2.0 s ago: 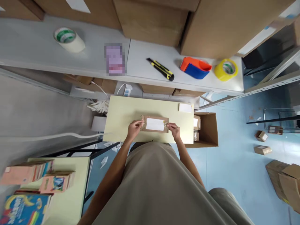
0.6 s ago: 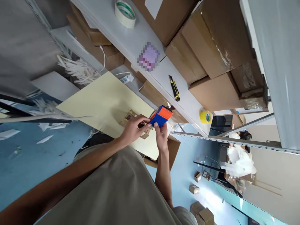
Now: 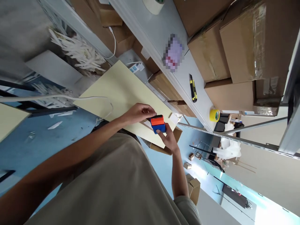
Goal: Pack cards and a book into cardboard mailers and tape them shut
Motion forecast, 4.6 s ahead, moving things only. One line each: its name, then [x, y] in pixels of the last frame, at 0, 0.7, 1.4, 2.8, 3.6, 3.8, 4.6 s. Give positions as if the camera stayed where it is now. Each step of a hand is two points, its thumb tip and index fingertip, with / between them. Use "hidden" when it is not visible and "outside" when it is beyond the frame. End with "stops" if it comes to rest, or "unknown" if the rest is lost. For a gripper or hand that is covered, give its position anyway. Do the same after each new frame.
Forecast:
small cardboard mailer box: [148, 118] [148, 118] [146, 117] [153, 125] [149, 124] stops
orange and blue tape dispenser: [158, 124] [161, 135] [157, 124] [162, 130] [156, 128] [154, 127] [170, 134]
left hand: [158, 114]/[155, 115] [141, 104]/[138, 107] [139, 111]/[138, 113] [142, 125]/[146, 120] [146, 120]/[141, 117] stops
right hand: [156, 129]/[159, 128] [158, 134]/[163, 137] [151, 120]/[161, 128] [159, 129]/[166, 134] [158, 130]/[162, 128] [158, 130]/[160, 126] [172, 136]/[177, 135]

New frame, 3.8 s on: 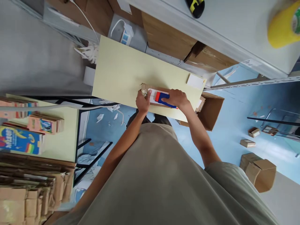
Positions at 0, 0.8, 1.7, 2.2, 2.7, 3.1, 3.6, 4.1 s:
orange and blue tape dispenser: [165, 99] [193, 104] [180, 100] [185, 101] [182, 103] [182, 103] [182, 101] [200, 78]
left hand: [150, 90]/[145, 90] [149, 90]/[144, 91] [149, 89]/[144, 91] [150, 89]/[144, 92] [150, 89]/[144, 91] [150, 88]/[144, 90] [150, 89]/[144, 91] [176, 80]/[164, 61]
right hand: [163, 99]/[169, 95] [188, 104]/[197, 102] [182, 103]/[180, 100] [183, 104]/[189, 99] [180, 104]/[184, 101] [180, 105]/[185, 103] [180, 104]/[181, 103] [201, 86]/[206, 83]

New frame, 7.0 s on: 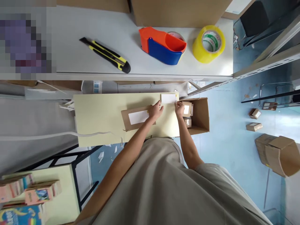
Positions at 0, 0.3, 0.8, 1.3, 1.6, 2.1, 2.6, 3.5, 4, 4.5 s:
white shipping label: [169, 98] [168, 98] [169, 97] [164, 97] [160, 97] [158, 98] [152, 93] [143, 143] [141, 150] [144, 152]
left hand: [162, 107]/[162, 101] [163, 105]/[163, 101] [163, 104]/[164, 99] [160, 92]/[160, 97] [155, 92]/[155, 95] [153, 94]/[154, 96] [147, 95]/[149, 99] [141, 144]/[139, 142] [140, 150]/[139, 149] [143, 151]/[140, 150]
right hand: [175, 102]/[175, 102] [176, 101]/[175, 101] [177, 99]/[176, 101] [167, 96]/[164, 99] [163, 91]/[161, 99] [162, 94]/[161, 100] [160, 91]/[161, 99] [154, 127]/[157, 124] [152, 131]/[156, 128] [154, 131]/[157, 129]

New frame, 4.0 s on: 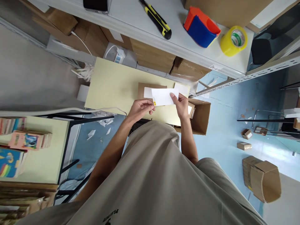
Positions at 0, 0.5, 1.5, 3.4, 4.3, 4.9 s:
white shipping label: [165, 97] [166, 98] [163, 105] [118, 72] [149, 92] [153, 95]
right hand: [171, 93]/[171, 98] [173, 94]/[171, 99] [160, 106]/[162, 106] [132, 77]/[136, 85] [158, 97]/[159, 101] [160, 98]/[162, 103]

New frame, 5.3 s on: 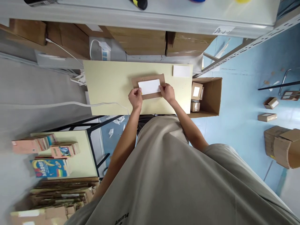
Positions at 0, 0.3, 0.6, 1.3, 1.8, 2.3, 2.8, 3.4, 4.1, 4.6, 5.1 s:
small cardboard mailer box: [149, 86] [149, 86] [149, 86] [149, 86] [148, 87] [119, 89] [119, 89] [153, 89] [173, 99] [212, 94] [207, 95]
white shipping label: [150, 87] [150, 87] [150, 87] [149, 86] [147, 85] [125, 88] [125, 88] [149, 88] [189, 90] hidden hidden
left hand: [140, 87]/[140, 90] [139, 87]/[140, 89] [140, 87]/[140, 89] [142, 88]/[140, 89] [142, 92]/[144, 86] [95, 47]/[104, 46] outside [137, 101]/[134, 95] [171, 100]/[165, 93] [232, 92]/[235, 82] [198, 110]/[199, 101]
right hand: [159, 85]/[160, 89] [160, 86]/[160, 89] [160, 86]/[160, 88] [156, 82]/[157, 85] [145, 90]/[145, 92] [108, 50]/[115, 53] outside [160, 95]/[167, 93] [203, 106]/[201, 99] [228, 108]/[225, 106] [214, 113]/[207, 113]

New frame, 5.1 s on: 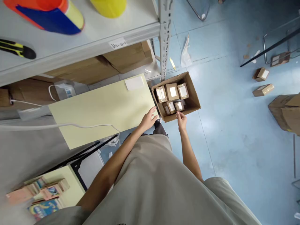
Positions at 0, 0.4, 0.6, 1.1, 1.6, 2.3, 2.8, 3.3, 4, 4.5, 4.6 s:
blue picture book: [46, 209] [46, 209] [46, 209] [46, 209] [46, 209] [46, 209] [55, 205] outside outside outside [40, 218]
left hand: [157, 116]/[158, 106] [124, 126]/[121, 117] [93, 150]/[89, 140] [42, 223]/[35, 221] outside [48, 208]/[46, 209] [55, 215]/[55, 217] outside outside outside outside
right hand: [178, 112]/[176, 113] [142, 110]/[145, 112] [98, 133]/[109, 132] outside/[37, 210] outside [12, 221]/[29, 206] unknown

